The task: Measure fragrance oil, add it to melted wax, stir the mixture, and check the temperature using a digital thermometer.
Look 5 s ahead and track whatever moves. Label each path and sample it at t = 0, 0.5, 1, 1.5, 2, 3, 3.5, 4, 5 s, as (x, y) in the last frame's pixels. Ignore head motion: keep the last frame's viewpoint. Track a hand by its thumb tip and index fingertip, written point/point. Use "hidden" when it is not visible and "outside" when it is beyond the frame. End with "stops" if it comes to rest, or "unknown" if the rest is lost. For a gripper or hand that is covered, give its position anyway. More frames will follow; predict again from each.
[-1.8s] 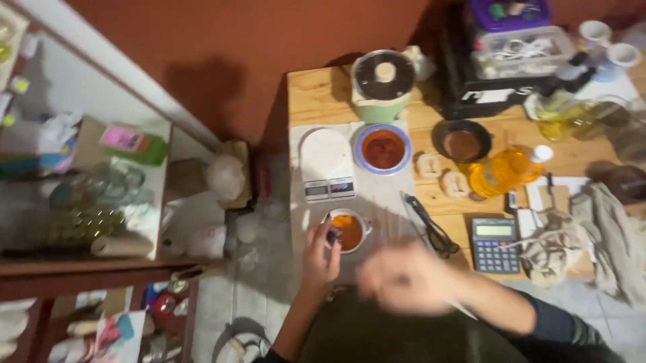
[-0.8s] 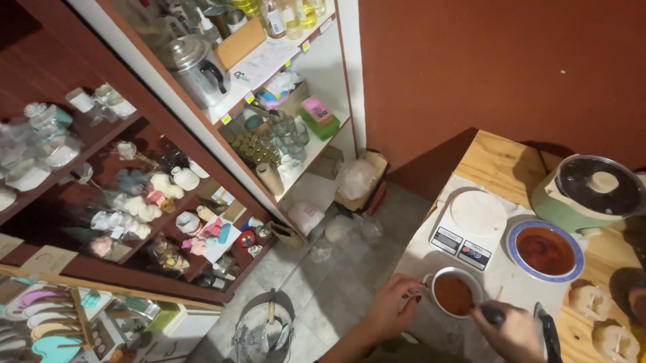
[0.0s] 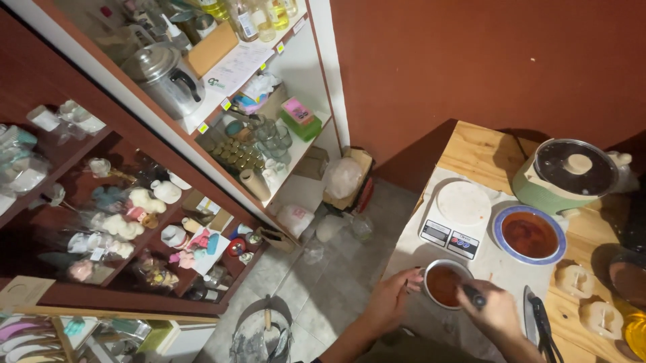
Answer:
left hand: (404, 287)/(417, 271) (407, 289)/(416, 277) (410, 293)/(417, 281) (411, 294)/(418, 282) (408, 293)/(417, 281) (409, 294)/(417, 280) (409, 295)/(418, 284) (410, 297)/(420, 284) (416, 291)/(426, 284)

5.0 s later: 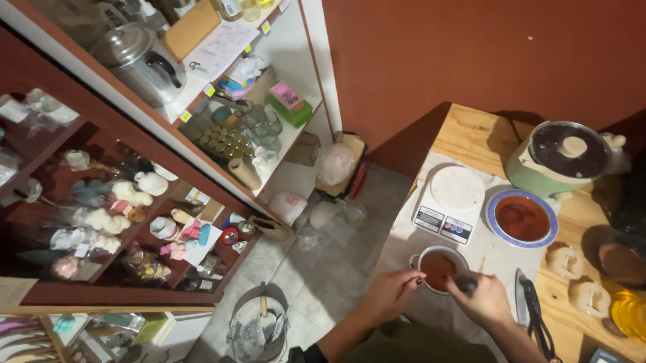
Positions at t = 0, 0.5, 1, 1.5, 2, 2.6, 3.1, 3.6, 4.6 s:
black digital probe thermometer: (462, 283) (488, 287) (481, 297) (498, 312) (453, 280) (453, 301) stops
large plastic bottle of yellow oil: (630, 314) (630, 314) (630, 314) (630, 314) (630, 314) (630, 314) (630, 314) (630, 314) (637, 276)
left hand: (413, 280)/(422, 272) (409, 249)/(414, 239) (399, 245)/(405, 235) (386, 248)/(390, 238) (371, 254)/(373, 244) (376, 247)/(381, 237) (477, 251)/(487, 241) (517, 275)/(527, 265) outside/(636, 256)
right hand: (451, 279)/(460, 278) (482, 280)/(485, 274) (472, 292)/(479, 285) (484, 306)/(493, 295) (444, 311)/(446, 287) (471, 304)/(478, 302) (525, 327)/(532, 332) outside outside

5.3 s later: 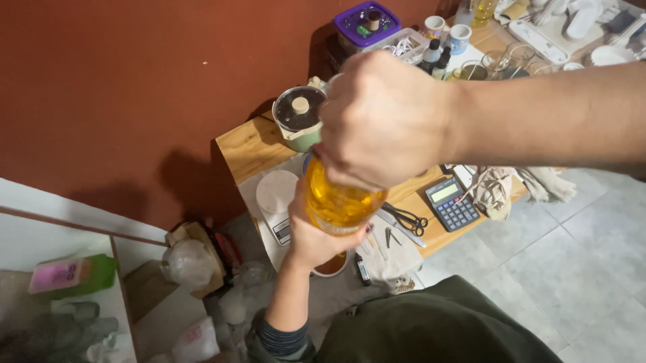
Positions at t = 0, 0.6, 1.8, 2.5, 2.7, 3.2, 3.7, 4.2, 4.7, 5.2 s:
large plastic bottle of yellow oil: (343, 192) (341, 223) (347, 217) (348, 204) (333, 192) (361, 274) (312, 260) (270, 306) (230, 353) (248, 318)
white bottle cap: hidden (327, 191) hidden hidden hidden hidden hidden (381, 172) (394, 190) (390, 187)
clear plastic pipette: (362, 228) (362, 228) (362, 228) (362, 228) (362, 228) (362, 228) (362, 228) (362, 228) (362, 228) (377, 241)
left hand: (368, 224)/(322, 168) (371, 264)/(336, 211) (360, 249)/(318, 193) (376, 240)/(327, 191) (355, 211)/(293, 193) (360, 317)/(360, 246) (339, 287)/(313, 233) (325, 305)/(299, 268) (291, 332)/(277, 310) (299, 312)/(282, 297)
right hand: (327, 161)/(354, 147) (329, 231)/(341, 179) (320, 196)/(347, 172) (314, 194)/(353, 162) (313, 165)/(372, 153) (351, 290)/(354, 240) (307, 264)/(288, 216) (381, 180)/(378, 168) (395, 199)/(397, 186) (385, 246)/(392, 247)

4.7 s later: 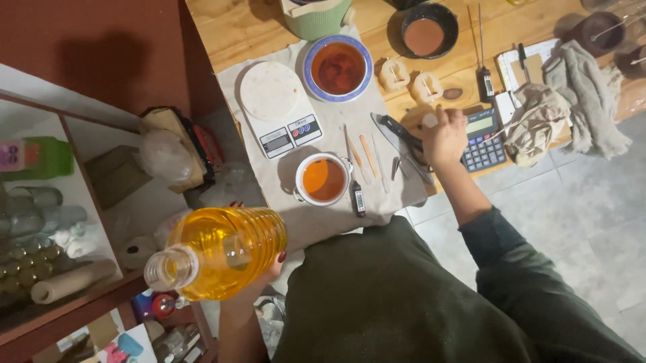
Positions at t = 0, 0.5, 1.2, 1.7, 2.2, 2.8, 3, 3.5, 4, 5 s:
large plastic bottle of yellow oil: (222, 252) (239, 229) (241, 209) (266, 186) (267, 187) (263, 183) (265, 184) (265, 182) (267, 184) (269, 187)
clear plastic pipette: (381, 164) (390, 177) (438, 142) (464, 141) (169, 220) (87, 283) (96, 271) (203, 166) (239, 135) (251, 129)
left hand: (279, 254)/(268, 231) (289, 240)/(273, 222) (284, 230)/(245, 201) (284, 211)/(226, 177) (281, 206)/(224, 176) (282, 204)/(222, 173) (281, 204)/(222, 175) (284, 205)/(225, 175) (286, 205)/(223, 179) (288, 208)/(229, 177)
right hand: (425, 131)/(432, 115) (399, 182)/(406, 184) (479, 138)/(473, 128) (539, 88)/(535, 79) (302, 105)/(303, 100) (264, 169)/(259, 153) (269, 164)/(260, 145) (315, 77)/(312, 77) (330, 54)/(318, 46) (332, 48)/(318, 39)

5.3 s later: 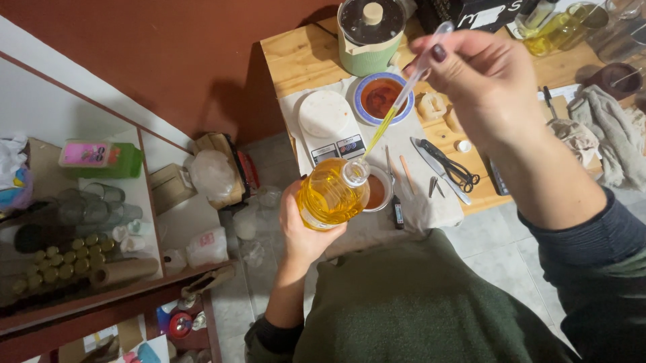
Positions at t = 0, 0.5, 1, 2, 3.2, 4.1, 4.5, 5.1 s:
large plastic bottle of yellow oil: (333, 193) (287, 176) (277, 80) (282, 151) (327, 183) (340, 184) (339, 182) (324, 178)
clear plastic pipette: (406, 91) (406, 148) (392, 163) (391, 168) (425, 133) (364, 159) (375, 141) (414, 126)
left hand: (345, 215)/(304, 183) (322, 202)/(282, 177) (308, 108)/(262, 89) (311, 175)/(271, 158) (342, 205)/(304, 182) (351, 206)/(317, 178) (352, 205)/(316, 178) (339, 201)/(301, 178)
right hand: (438, 58)/(423, 54) (433, 126)/(428, 125) (408, 156)/(406, 153) (395, 167)/(393, 160) (456, 114)/(454, 114) (375, 145)/(374, 145) (384, 135)/(382, 130) (435, 112)/(432, 109)

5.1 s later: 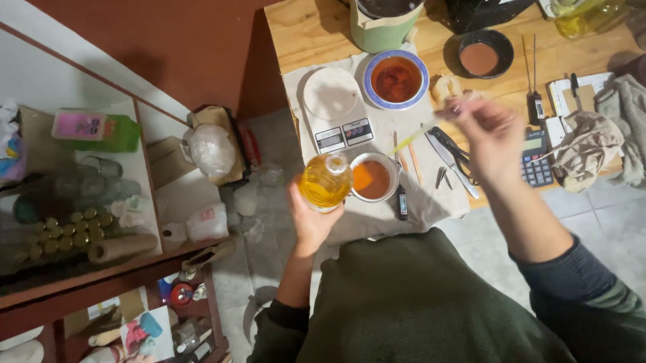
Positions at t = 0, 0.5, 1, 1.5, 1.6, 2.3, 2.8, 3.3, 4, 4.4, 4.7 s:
large plastic bottle of yellow oil: (326, 180) (281, 101) (311, 9) (318, 9) (319, 10) (320, 47) stops
clear plastic pipette: (424, 129) (391, 165) (388, 148) (384, 145) (385, 147) (381, 176) (380, 172) (371, 182) (364, 182) stops
orange wooden stirring stick: (415, 163) (415, 163) (415, 163) (415, 163) (415, 163) (415, 163) (411, 167) (408, 171) (427, 179) (385, 186) (382, 180)
left hand: (342, 201)/(304, 175) (313, 130)/(261, 105) (334, 38)/(297, 21) (336, 38)/(302, 19) (334, 45)/(298, 24) (352, 185)/(347, 164) (376, 184)/(380, 168) (366, 182)/(365, 175) (361, 183)/(360, 177) stops
right hand: (448, 115)/(445, 112) (394, 166)/(393, 161) (392, 154)/(391, 147) (391, 153)/(390, 146) (391, 153)/(390, 145) (385, 178)/(385, 170) (384, 184)/(383, 173) (417, 189)/(422, 188) (444, 181)/(443, 177) (395, 191)/(393, 185) (390, 194)/(387, 190)

